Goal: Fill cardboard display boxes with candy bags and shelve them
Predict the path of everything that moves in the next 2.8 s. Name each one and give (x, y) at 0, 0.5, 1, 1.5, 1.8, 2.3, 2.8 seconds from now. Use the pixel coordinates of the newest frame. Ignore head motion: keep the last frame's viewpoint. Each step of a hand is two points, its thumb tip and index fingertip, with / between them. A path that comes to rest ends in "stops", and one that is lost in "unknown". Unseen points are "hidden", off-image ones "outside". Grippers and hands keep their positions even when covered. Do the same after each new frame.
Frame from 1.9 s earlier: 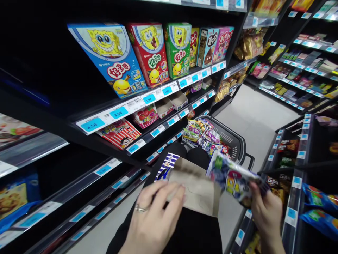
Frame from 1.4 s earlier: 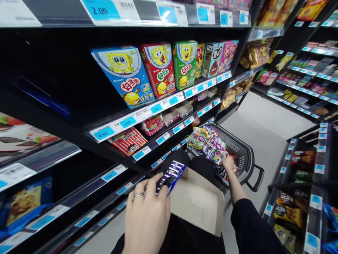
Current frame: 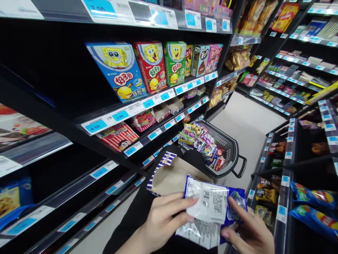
blueberry QQ candy bag: (214, 212) (211, 207) (212, 208) (213, 210) (208, 210) (208, 214) (207, 218)
left hand: (194, 216)/(200, 200) (193, 212)/(191, 180) (186, 191)/(176, 209) (194, 224)/(196, 197) (187, 203)/(193, 204) (188, 202)/(187, 212) (191, 202)/(184, 215)
right hand: (223, 227)/(232, 201) (227, 206)/(224, 206) (227, 213)/(223, 213) (228, 216)/(223, 215) (224, 215)/(219, 214) (222, 212)/(223, 222) (224, 211)/(224, 219)

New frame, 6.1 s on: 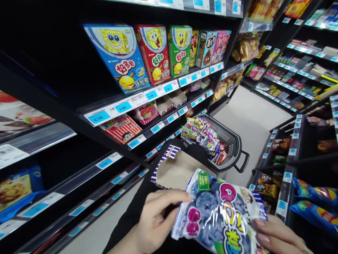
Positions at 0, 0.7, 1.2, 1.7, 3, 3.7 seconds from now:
blueberry QQ candy bag: (221, 215) (223, 214) (226, 142) (208, 135) hidden hidden
purple-striped cardboard display box: (178, 170) (178, 170) (184, 172) (181, 169) (210, 163) (193, 104)
left hand: (181, 209)/(193, 205) (195, 195)/(187, 212) (153, 172)/(149, 156) (152, 171)/(159, 154) (202, 170)/(207, 170) (188, 119)/(192, 122)

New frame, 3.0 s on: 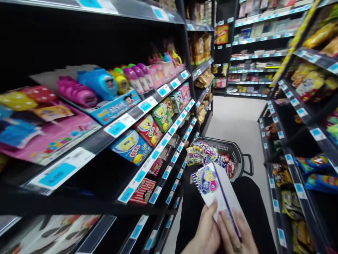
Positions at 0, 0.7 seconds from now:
purple-striped cardboard display box: (218, 192) (189, 143)
left hand: (216, 199)/(220, 196) (189, 156)/(193, 155)

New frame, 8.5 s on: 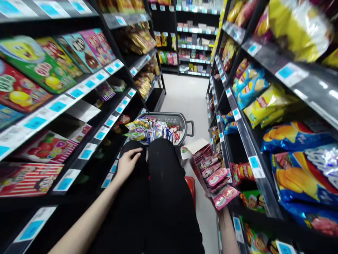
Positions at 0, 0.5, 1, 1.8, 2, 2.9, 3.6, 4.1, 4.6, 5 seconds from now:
pink cardboard display box of candy bags: hidden (94, 161) (102, 161) outside outside outside outside outside (106, 152) (115, 157)
pink peach QQ candy bag: hidden (137, 164) (110, 141) (6, 24) (16, 31) outside (56, 52) (46, 56) (155, 100) (139, 96)
left hand: (142, 153)/(145, 149) (73, 155)/(99, 155) (81, 165)/(104, 166) (90, 113)/(92, 96) (99, 117)/(104, 103) (86, 105)/(87, 115) (100, 110)/(95, 130) (104, 122)/(115, 121) (151, 170)/(150, 158) (154, 173)/(151, 163)

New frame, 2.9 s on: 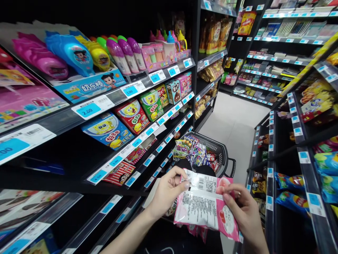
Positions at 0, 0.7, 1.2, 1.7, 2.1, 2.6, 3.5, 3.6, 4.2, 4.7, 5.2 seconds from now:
pink cardboard display box of candy bags: (173, 210) (173, 210) (173, 210) (178, 203) (179, 202) (180, 204) (176, 203) stops
pink peach QQ candy bag: (207, 205) (209, 182) (207, 196) (230, 171) (215, 156) stops
pink peach QQ candy bag: hidden hidden hidden (207, 218) (207, 218) (210, 219) (218, 201) (218, 199) (218, 201) (223, 199) (221, 197)
left hand: (191, 183)/(185, 184) (191, 175)/(182, 190) (192, 190)/(192, 177) (199, 228)/(199, 206) (200, 229)/(197, 209) (201, 228)/(202, 220) (205, 201)/(206, 177) (203, 203)/(205, 179) (204, 205)/(206, 196) (205, 191)/(208, 198) (201, 196)/(202, 179)
right hand: (225, 194)/(224, 193) (226, 190)/(227, 207) (225, 201)/(228, 183) (236, 172)/(236, 172) (222, 162)/(224, 161) (211, 207)/(210, 202) (234, 208)/(245, 185) (233, 213)/(237, 196) (238, 210)/(234, 205) (241, 203)/(238, 205) (238, 202)/(238, 202)

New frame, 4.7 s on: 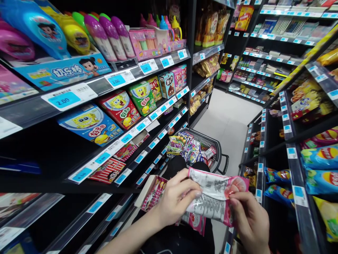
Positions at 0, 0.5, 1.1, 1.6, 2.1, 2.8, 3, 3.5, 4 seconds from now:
pink peach QQ candy bag: (215, 195) (214, 194) (215, 200) (213, 202) (215, 209) (209, 192) (210, 189) (207, 205) (211, 212)
left hand: (198, 189)/(200, 195) (194, 194)/(195, 176) (198, 197)/(200, 190) (194, 183)/(192, 196) (196, 184)/(195, 186) (190, 182)/(173, 197) (189, 179)/(180, 198) (194, 193)/(189, 186) (179, 200)/(187, 204)
right hand: (233, 199)/(230, 201) (230, 197)/(230, 198) (235, 196)/(237, 205) (238, 201)/(236, 211) (243, 206)/(244, 214) (228, 197)/(224, 204) (227, 195)/(224, 206) (231, 216)/(223, 206) (238, 223)/(232, 215)

